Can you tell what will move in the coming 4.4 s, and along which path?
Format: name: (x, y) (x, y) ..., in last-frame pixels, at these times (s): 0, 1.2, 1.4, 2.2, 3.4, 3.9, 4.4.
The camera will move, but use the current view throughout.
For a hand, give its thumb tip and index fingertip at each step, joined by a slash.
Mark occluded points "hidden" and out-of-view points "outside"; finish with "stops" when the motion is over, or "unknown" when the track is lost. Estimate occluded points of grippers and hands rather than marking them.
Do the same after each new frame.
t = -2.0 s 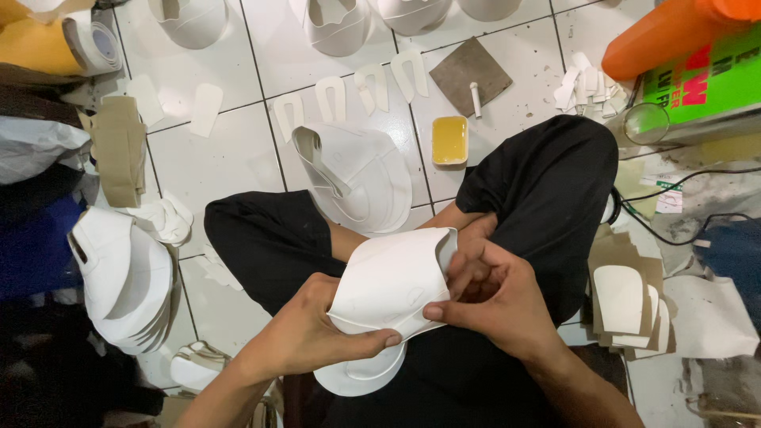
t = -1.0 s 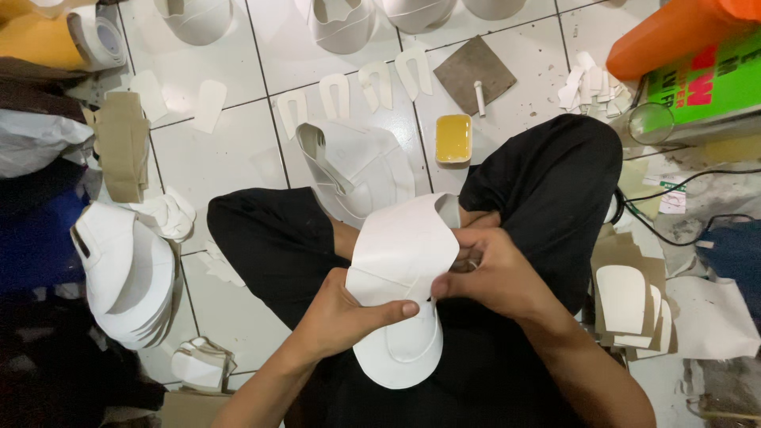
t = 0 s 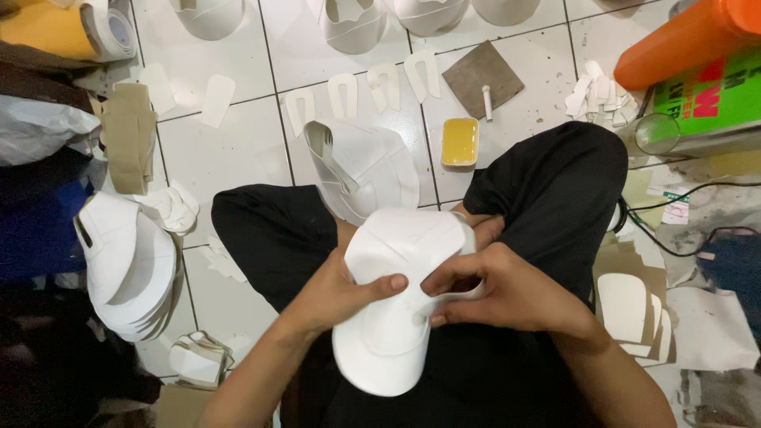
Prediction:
white shoe upper: (392, 291) (380, 234) (378, 236) (390, 237) (383, 222) (373, 224) (352, 225)
left hand: (418, 282)/(409, 277) (386, 285)/(409, 274) (381, 285)/(408, 266) (411, 245)/(385, 218) (406, 252)/(359, 205) (402, 255)/(384, 229) (377, 240)/(374, 238)
right hand: (438, 327)/(429, 300) (432, 297)/(424, 273) (429, 303)/(416, 278) (424, 251)/(428, 243) (435, 273)/(434, 260) (439, 283)/(433, 273) (421, 260)/(421, 267)

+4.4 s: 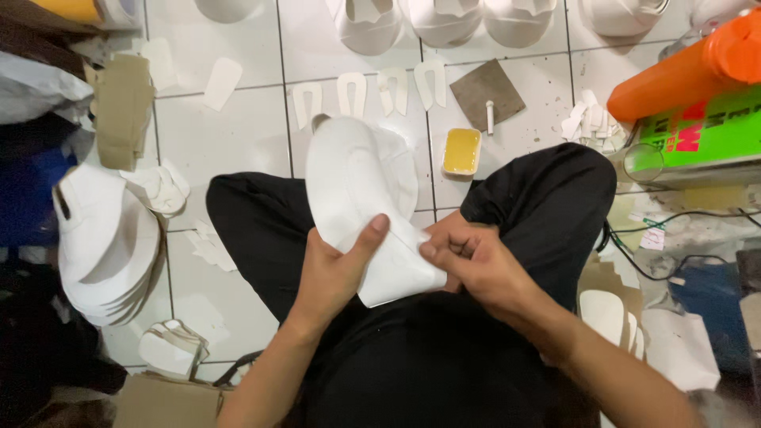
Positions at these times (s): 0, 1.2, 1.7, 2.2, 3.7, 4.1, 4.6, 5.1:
white shoe upper: (363, 214) (394, 291) (406, 248) (422, 255) (420, 240) (420, 239) (422, 209) (434, 212)
left hand: (391, 229)/(384, 228) (372, 283)/(399, 252) (367, 276)/(387, 237) (426, 272)/(419, 284) (399, 248)/(394, 208) (407, 263)/(405, 213) (294, 216)/(364, 183) (412, 208)/(431, 190)
right hand: (425, 255)/(424, 262) (418, 322)/(436, 280) (439, 273)/(430, 234) (417, 282)/(423, 261) (443, 239)/(445, 233) (436, 261)/(429, 249) (524, 248)/(503, 241) (492, 259)/(488, 225)

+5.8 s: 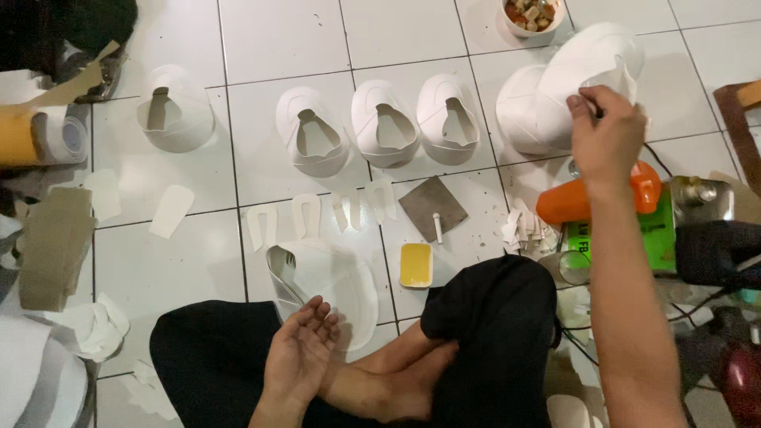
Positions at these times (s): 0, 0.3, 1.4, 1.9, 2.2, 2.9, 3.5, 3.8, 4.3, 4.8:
white shoe upper: (585, 77) (543, 105) (535, 134) stops
white shoe upper: (313, 131) (313, 131) (313, 131) (314, 129) (323, 137) (382, 382) (353, 360) (378, 377) (388, 398) (390, 397)
white U-shaped eyestay piece: (262, 225) (262, 225) hidden (440, 365) (472, 356) outside (469, 388) (411, 427) outside outside
left hand: (311, 319)/(320, 308) (264, 311)/(269, 299) (272, 267)/(296, 265) (331, 184)/(320, 145) (302, 179)/(321, 171) outside/(323, 364) (343, 419)/(347, 392) outside/(358, 393) outside outside
right hand: (576, 106)/(580, 99) (528, 133)/(529, 131) (405, 297)/(401, 265) (450, 363)/(451, 360) (480, 352)/(470, 351) outside outside outside outside outside

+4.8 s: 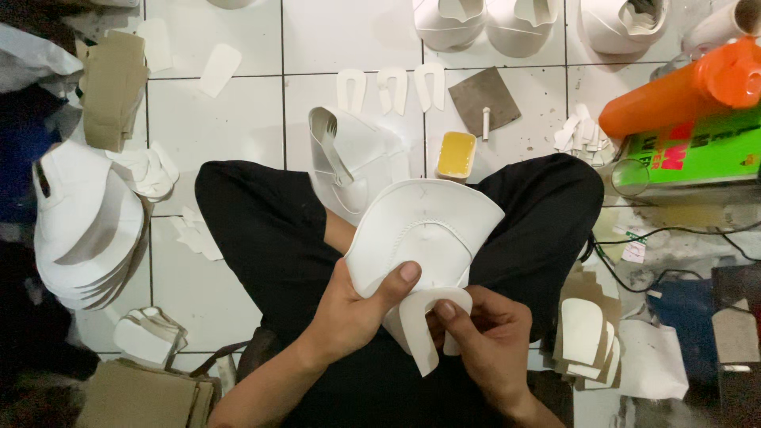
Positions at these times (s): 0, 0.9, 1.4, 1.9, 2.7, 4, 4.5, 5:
white shoe upper: (419, 247) (404, 272) (448, 255) (443, 258) (438, 257) (436, 281) (429, 278) (418, 257)
white U-shaped eyestay piece: (428, 314) (430, 315) (453, 298) (467, 299) (462, 294) (455, 327) (459, 273) (465, 256)
left hand: (413, 274)/(424, 264) (423, 294)/(427, 277) (410, 297)/(414, 298) (426, 311)/(413, 314) (410, 319)/(415, 260) (417, 330)/(401, 319) (425, 262)/(435, 260) (402, 273)/(411, 238)
right hand: (442, 311)/(441, 329) (419, 301)/(425, 314) (453, 311)/(444, 305) (453, 309)/(456, 302) (450, 308)/(457, 301) (450, 306)/(468, 311) (446, 248)/(450, 240) (444, 297)/(460, 223)

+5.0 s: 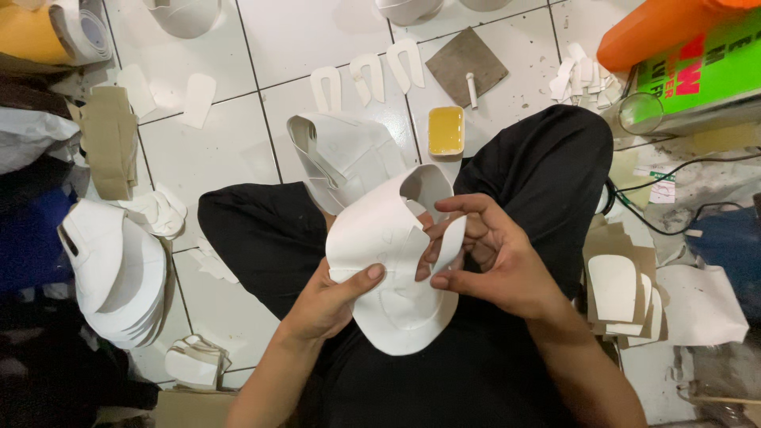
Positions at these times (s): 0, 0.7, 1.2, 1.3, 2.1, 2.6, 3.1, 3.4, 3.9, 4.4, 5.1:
white shoe upper: (390, 262) (389, 288) (388, 274) (384, 284) (383, 294) (389, 290) (389, 288) (395, 283) (392, 293) (395, 294) (400, 292)
white U-shaped eyestay piece: (448, 246) (433, 282) (424, 292) (425, 306) (442, 307) (442, 289) (442, 281) (441, 289) (443, 289) (457, 301) hidden
left hand: (387, 275)/(393, 236) (376, 262)/(398, 269) (393, 271)/(362, 312) (395, 273)/(360, 310) (389, 269)/(355, 304) (405, 328)/(380, 324) (408, 321)/(399, 313) (412, 313)/(392, 315) (420, 332)/(416, 313) (415, 341)/(413, 306) (419, 333)/(413, 299)
right hand: (433, 293)/(438, 212) (432, 291)/(443, 288) (413, 296)/(412, 285) (410, 308)/(405, 304) (414, 320)/(419, 300) (421, 317)/(437, 297) (429, 311)/(440, 289) (440, 310)/(452, 292) (434, 316)/(463, 290) (439, 319)/(452, 286) (455, 269)/(457, 280)

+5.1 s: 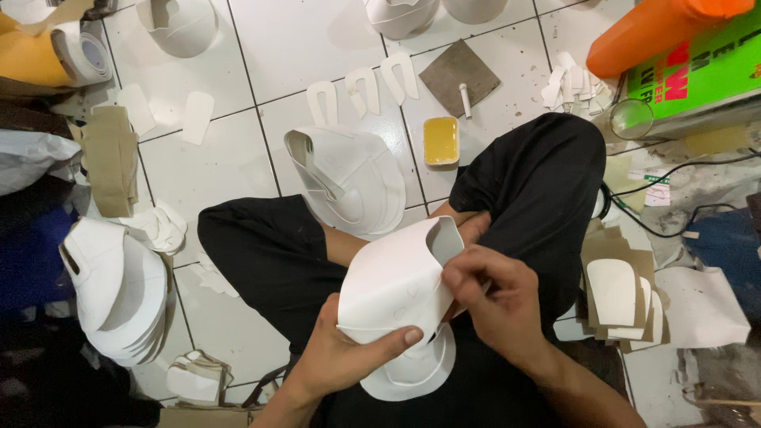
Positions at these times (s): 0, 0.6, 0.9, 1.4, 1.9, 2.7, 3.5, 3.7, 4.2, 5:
white shoe upper: (396, 304) (402, 286) (404, 301) (371, 305) (362, 256) (359, 259) (380, 245) (386, 259) (385, 258) (378, 246)
white U-shaped eyestay piece: hidden hidden hidden hidden (406, 275) (399, 283) (433, 273) (432, 292) (432, 295) (433, 284)
left hand: (416, 345)/(410, 311) (422, 336)/(417, 309) (421, 322)/(418, 310) (378, 288)/(391, 250) (377, 282)/(387, 279) (395, 299)/(393, 293) (395, 267)/(382, 298) (397, 264)/(383, 292) (417, 275)/(398, 281) (403, 261)/(388, 275)
right hand: (450, 281)/(452, 291) (434, 270)/(446, 295) (420, 307)/(414, 270) (427, 354)/(439, 292) (416, 309)/(405, 275) (405, 378)/(399, 304) (412, 266)/(413, 261) (416, 275)/(420, 263) (415, 277)/(418, 267) (427, 285)/(427, 269)

